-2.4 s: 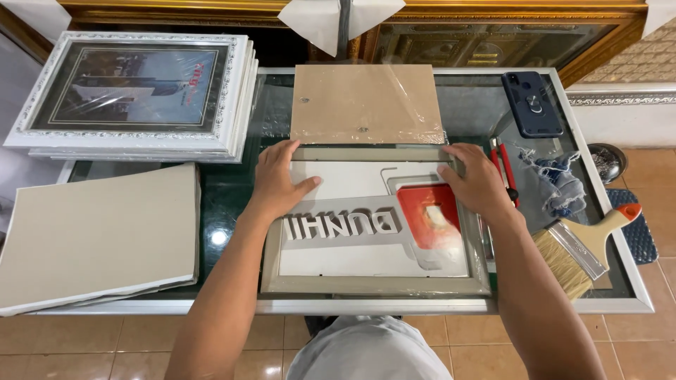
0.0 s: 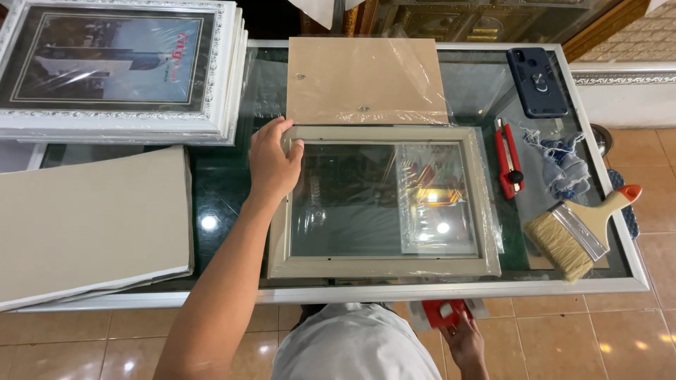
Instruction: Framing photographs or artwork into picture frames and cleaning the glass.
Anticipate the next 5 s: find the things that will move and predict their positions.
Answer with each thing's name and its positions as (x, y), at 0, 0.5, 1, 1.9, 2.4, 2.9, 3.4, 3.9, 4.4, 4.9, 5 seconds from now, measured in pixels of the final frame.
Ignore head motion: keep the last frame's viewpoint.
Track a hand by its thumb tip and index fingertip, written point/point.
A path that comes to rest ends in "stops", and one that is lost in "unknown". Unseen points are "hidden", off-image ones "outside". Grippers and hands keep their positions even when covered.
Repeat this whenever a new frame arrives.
wide paintbrush with orange-tipped handle: (583, 228) (583, 228) (583, 228) (513, 142) (343, 116) (333, 267) (341, 146) (483, 152) (349, 209) (530, 200) (547, 202)
left hand: (299, 145)/(290, 123) (291, 145)/(288, 123) (290, 144)/(287, 121) (281, 139)/(279, 130) (281, 179)/(266, 151) (335, 278)/(275, 219) (336, 277)/(280, 217) (334, 280)/(280, 221) stops

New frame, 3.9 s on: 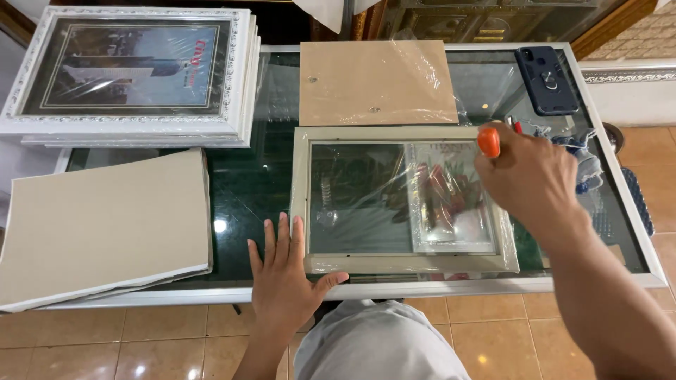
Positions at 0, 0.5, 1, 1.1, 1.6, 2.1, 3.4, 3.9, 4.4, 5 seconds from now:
wide paintbrush with orange-tipped handle: (492, 150) (361, 206) (539, 197) (556, 199) (392, 234) (522, 203) (414, 248) (466, 214) (514, 270) (402, 145)
left hand: (346, 276)/(293, 219) (348, 278)/(290, 220) (345, 276)/(289, 220) (346, 278)/(290, 221) (346, 277)/(289, 226) (333, 274)/(295, 234) (349, 278)/(291, 224) (351, 280)/(288, 224) (349, 278)/(288, 223) (410, 132)/(411, 125)
right hand: (483, 151)/(490, 146) (349, 209)/(347, 181) (529, 203)/(523, 179) (538, 202)/(535, 176) (384, 234)/(376, 205) (512, 201)/(517, 173) (410, 243)/(392, 222) (461, 223)/(442, 205) (504, 286)/(492, 256) (479, 107)/(483, 96)

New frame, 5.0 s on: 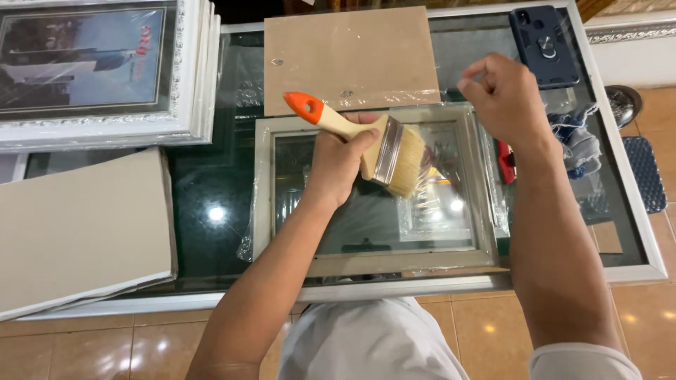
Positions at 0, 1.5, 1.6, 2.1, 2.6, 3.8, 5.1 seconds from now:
wide paintbrush with orange-tipped handle: (368, 144) (264, 143) (263, 145) (432, 161) (384, 176) (421, 214) (282, 209)
left hand: (376, 129)/(379, 120) (278, 152)/(273, 131) (276, 156)/(270, 135) (454, 169)/(449, 143) (403, 184)/(395, 163) (440, 224)/(428, 204) (317, 283)/(244, 221)
right hand: (452, 96)/(458, 83) (461, 124)/(463, 111) (461, 123)/(464, 111) (462, 123)/(466, 111) (462, 123)/(465, 112) (463, 125)/(465, 114) (304, 216)/(279, 200)

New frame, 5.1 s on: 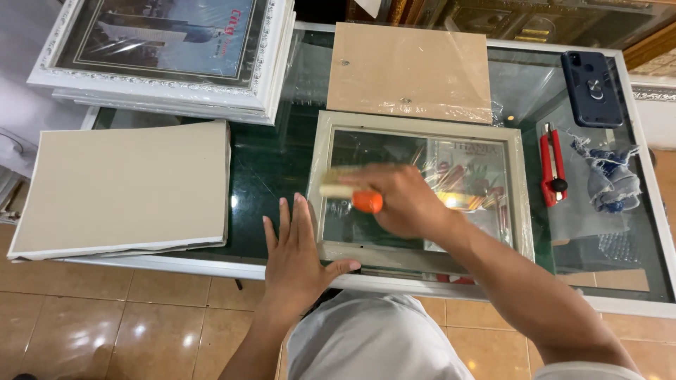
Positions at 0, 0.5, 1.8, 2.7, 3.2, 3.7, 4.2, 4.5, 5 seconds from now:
wide paintbrush with orange-tipped handle: (343, 190) (430, 176) (473, 190) (567, 243) (560, 240) (552, 92) (547, 262) (505, 116) (498, 257)
left hand: (360, 267)/(297, 198) (361, 269)/(301, 200) (361, 270)/(304, 202) (359, 270)/(302, 202) (458, 311)/(458, 257) (457, 300)/(466, 256) (454, 302)/(453, 255) (451, 302)/(451, 260) (423, 298)/(431, 261)
right hand: (363, 200)/(343, 180) (422, 184)/(410, 143) (457, 196)/(459, 167) (552, 241)/(562, 209) (549, 241)/(550, 229) (536, 99)/(538, 80) (526, 250)/(519, 226) (498, 117)/(497, 103) (482, 248)/(476, 226)

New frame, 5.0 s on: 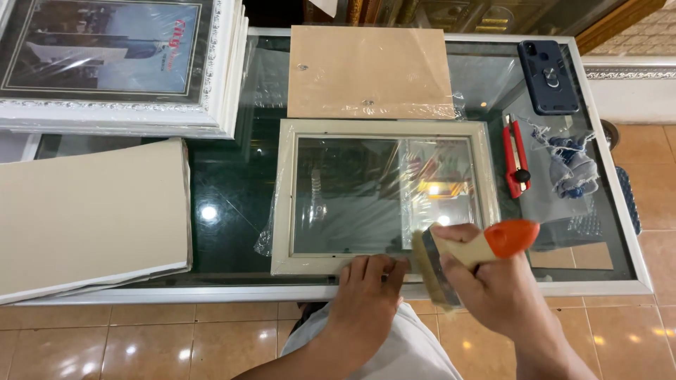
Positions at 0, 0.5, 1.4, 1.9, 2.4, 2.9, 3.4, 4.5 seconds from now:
wide paintbrush with orange-tipped handle: (465, 254) (435, 115) (385, 190) (369, 125) (330, 245) (378, 217) (512, 195) (500, 166)
left hand: (399, 300)/(403, 261) (383, 309)/(379, 266) (361, 298)/(355, 254) (328, 267)/(282, 211) (335, 280)/(274, 210) stops
right hand: (449, 247)/(442, 224) (420, 119)/(425, 106) (375, 192)/(375, 169) (361, 132)/(359, 110) (333, 257)/(326, 235) (372, 225)/(373, 195) (495, 206)/(506, 176) (480, 176)/(487, 159)

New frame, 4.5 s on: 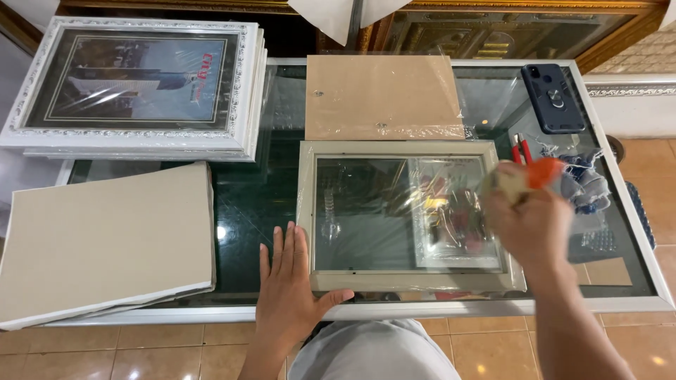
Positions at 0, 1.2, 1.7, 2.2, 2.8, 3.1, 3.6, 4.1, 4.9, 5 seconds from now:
wide paintbrush with orange-tipped handle: (512, 184) (400, 174) (334, 141) (347, 252) (410, 154) (513, 155) (469, 163) (466, 192) (358, 228) (409, 224)
left hand: (353, 296)/(295, 229) (355, 295)/(295, 230) (354, 293)/(294, 227) (333, 283)/(295, 226) (354, 293)/(295, 228) stops
right hand: (493, 193)/(499, 177) (399, 179)/(403, 157) (323, 149)/(331, 127) (339, 248)/(334, 220) (402, 155)/(406, 135) (499, 156)/(504, 139) (442, 164)/(450, 136) (451, 194)/(454, 174) (345, 233)/(343, 202) (396, 225)/(395, 199)

